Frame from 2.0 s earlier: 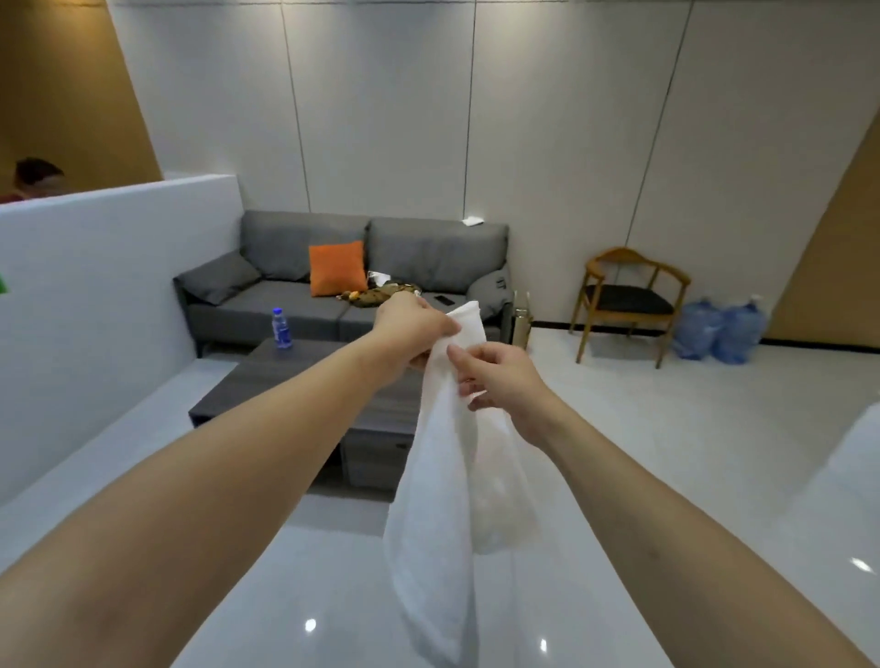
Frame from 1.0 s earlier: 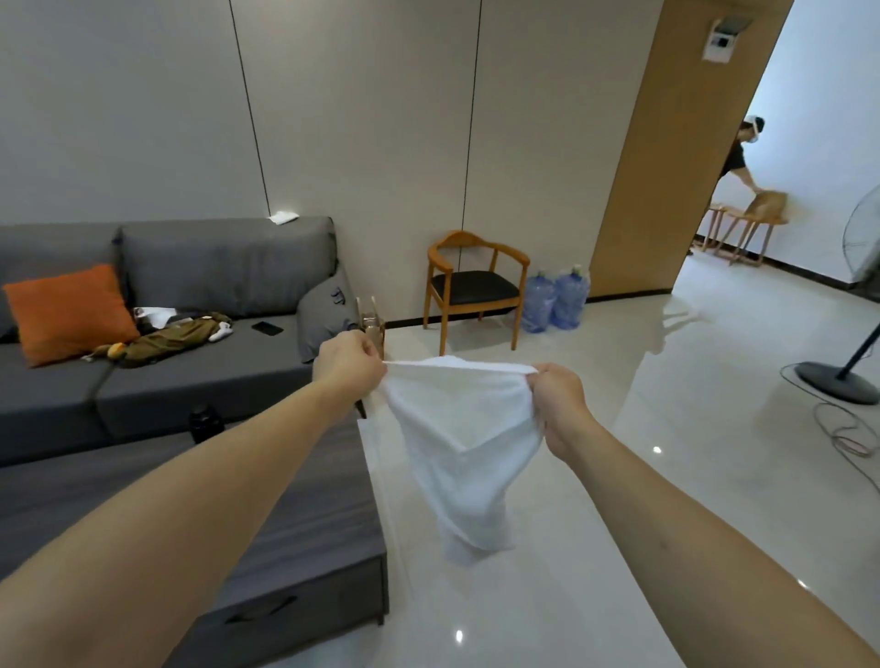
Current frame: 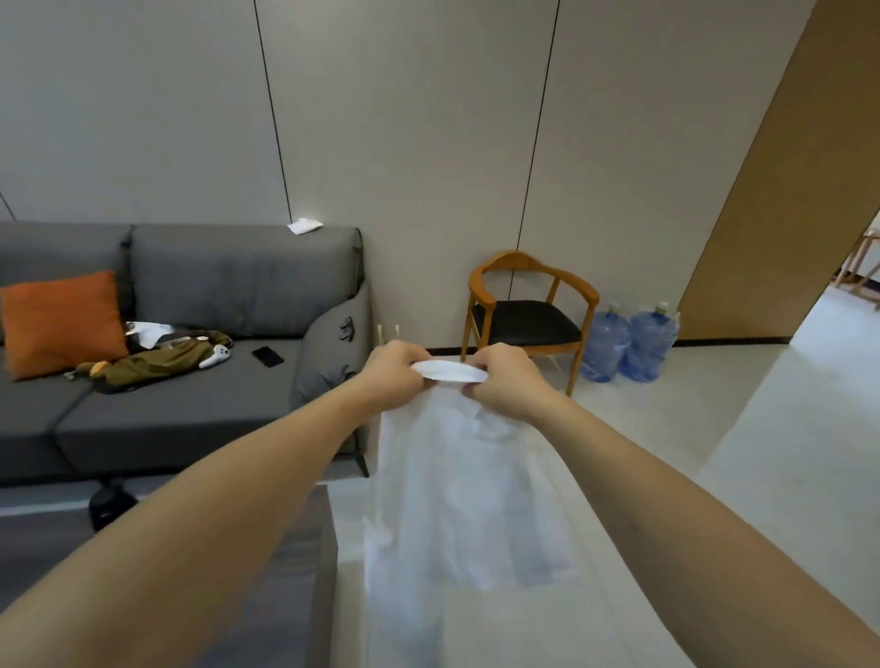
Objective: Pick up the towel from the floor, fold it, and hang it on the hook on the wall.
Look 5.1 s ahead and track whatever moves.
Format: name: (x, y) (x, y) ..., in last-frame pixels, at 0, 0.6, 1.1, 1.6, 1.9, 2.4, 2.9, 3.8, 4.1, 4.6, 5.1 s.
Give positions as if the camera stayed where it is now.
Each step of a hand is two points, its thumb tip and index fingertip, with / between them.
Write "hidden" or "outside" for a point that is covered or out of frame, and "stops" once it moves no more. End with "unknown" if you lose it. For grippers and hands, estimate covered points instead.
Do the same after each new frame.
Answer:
white towel: (447, 496) (272, 360) (104, 332) (82, 372) (65, 421) outside outside (208, 565) (197, 577) (138, 608) (150, 636)
left hand: (433, 377)/(441, 381) (261, 242)/(265, 256) outside outside outside outside outside outside outside outside outside
right hand: (461, 386)/(461, 381) (269, 255)/(293, 278) (157, 283)/(172, 294) (80, 265)/(126, 273) (7, 274)/(50, 285) outside outside (285, 488)/(295, 479) (231, 492)/(239, 486) (167, 510)/(170, 513) (253, 557)/(257, 547)

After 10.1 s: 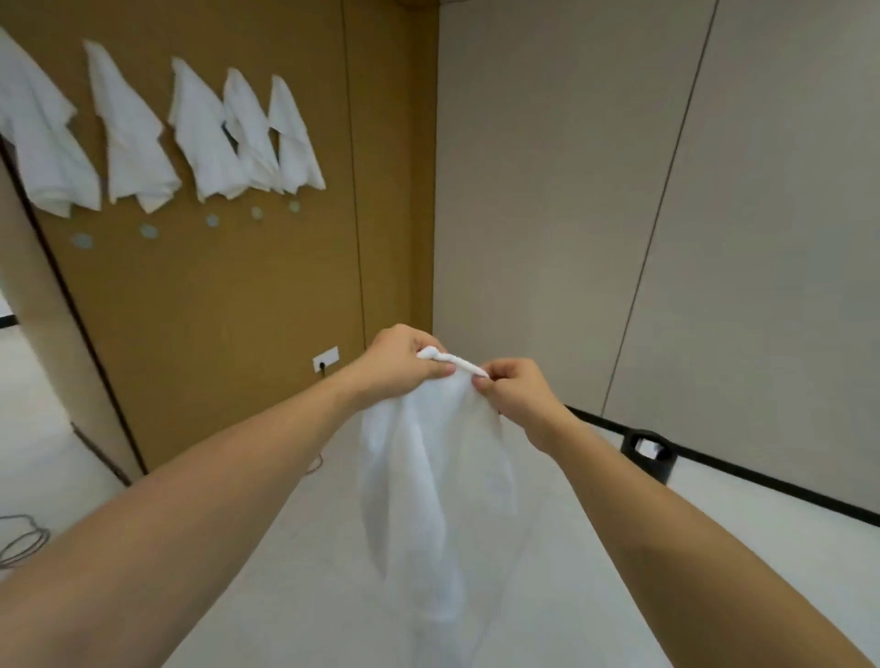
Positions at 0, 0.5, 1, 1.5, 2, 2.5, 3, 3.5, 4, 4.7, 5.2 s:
white towel: (430, 489) (378, 330) (270, 302) (175, 277) (126, 278) (107, 267) (91, 274) (85, 291) (85, 292) hidden hidden
left hand: (455, 366)/(451, 369) (344, 272)/(344, 279) (241, 262)/(248, 266) (137, 260)/(145, 257) (65, 251)/(79, 249) (83, 260)/(84, 260) (82, 271)/(78, 270) (93, 316)/(91, 305) (150, 324)/(158, 324) (372, 407)/(388, 403) (588, 542)/(617, 539)
right hand: (474, 379)/(467, 388) (368, 281)/(368, 293) (262, 264)/(270, 269) (182, 258)/(176, 256) (121, 250)/(101, 250) (96, 263)/(88, 254) (95, 267)/(95, 268) (118, 319)/(114, 322) (169, 330)/(178, 325) (378, 434)/(406, 432) (584, 575)/(626, 597)

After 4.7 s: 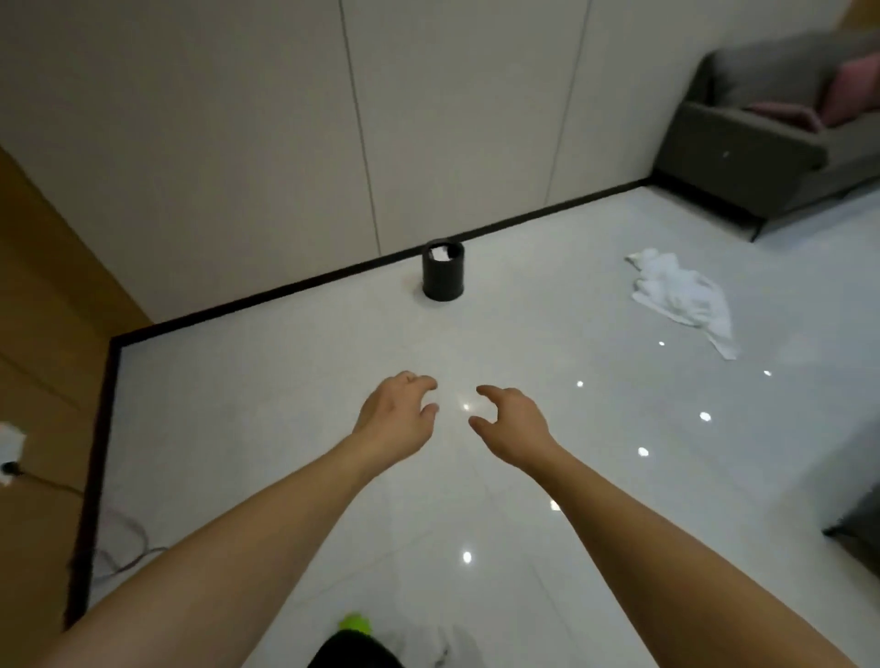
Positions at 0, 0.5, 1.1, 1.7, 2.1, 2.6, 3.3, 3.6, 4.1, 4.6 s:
white towel: (701, 303) (701, 303) (701, 303) (701, 303) (701, 303) (701, 303) (727, 308) (772, 272) outside outside
left hand: (433, 398)/(431, 378) (666, 326)/(665, 309) (747, 251)/(745, 242) (767, 216)/(761, 215) (767, 230)/(760, 233) (752, 285)/(745, 286) (740, 331)/(732, 333) (796, 278)/(792, 278) outside outside
right hand: (472, 417)/(480, 386) (693, 347)/(709, 336) (766, 284)/(779, 287) (790, 245)/(792, 252) (792, 255)/(794, 266) (777, 316)/(775, 323) (740, 345)/(741, 344) (807, 276)/(803, 275) outside outside

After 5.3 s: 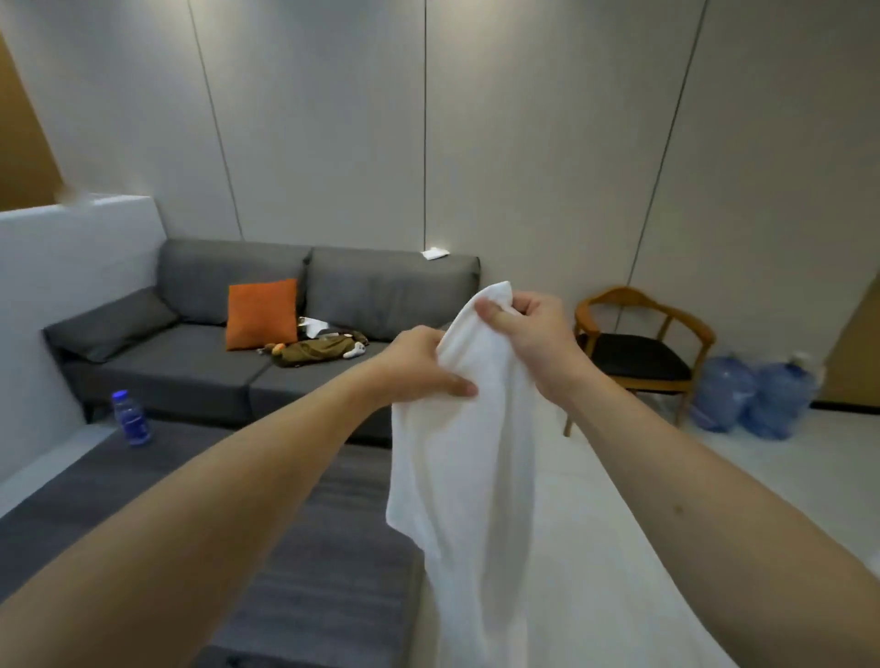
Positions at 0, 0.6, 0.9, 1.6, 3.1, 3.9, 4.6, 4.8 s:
white towel: (465, 468) (548, 322) (490, 279) (389, 341) (261, 384) (361, 495) (345, 502) (312, 506)
left hand: (480, 387)/(470, 369) (501, 254)/(504, 264) (497, 235)/(494, 241) (353, 272)/(336, 275) (208, 419)/(211, 421) (413, 561)/(412, 561) (365, 563)/(369, 565) (279, 560)/(282, 569)
right hand: (477, 301)/(488, 327) (597, 253)/(591, 259) (481, 263)/(482, 239) (403, 259)/(393, 261) (302, 333)/(297, 337) (430, 449)/(433, 454) (386, 445)/(391, 449) (328, 441)/(332, 446)

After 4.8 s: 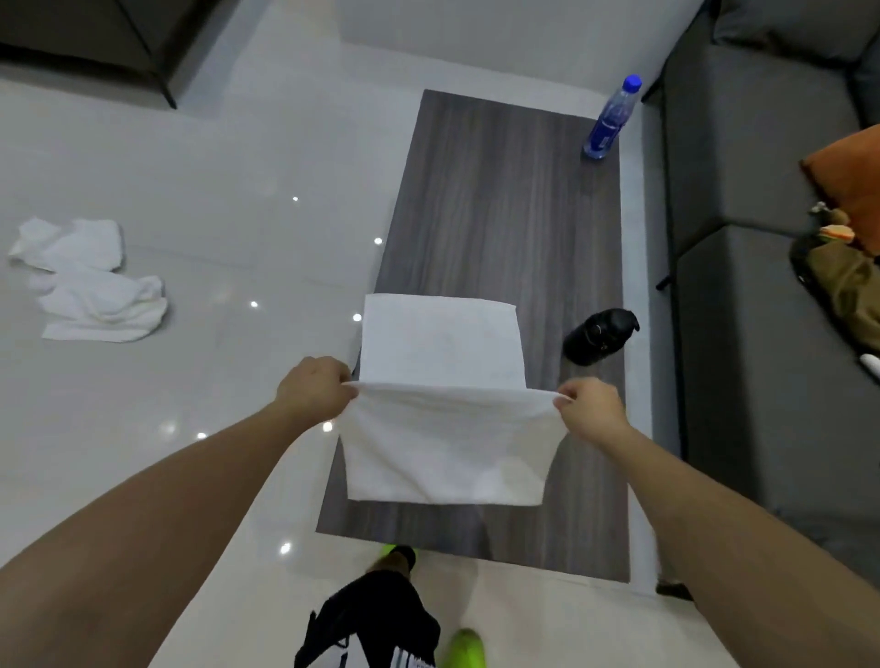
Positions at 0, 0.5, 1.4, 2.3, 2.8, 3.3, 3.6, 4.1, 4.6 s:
white towel: (444, 402) (441, 351) (442, 374) (504, 443) (624, 356) (793, 387) (582, 485) hidden hidden
left hand: (350, 386)/(346, 391) (370, 351)/(357, 341) (371, 441)/(364, 447) (283, 330)/(280, 324) outside unknown
right hand: (563, 398)/(559, 406) (534, 363)/(536, 363) (510, 428)/(524, 430) (771, 339)/(749, 328) outside unknown

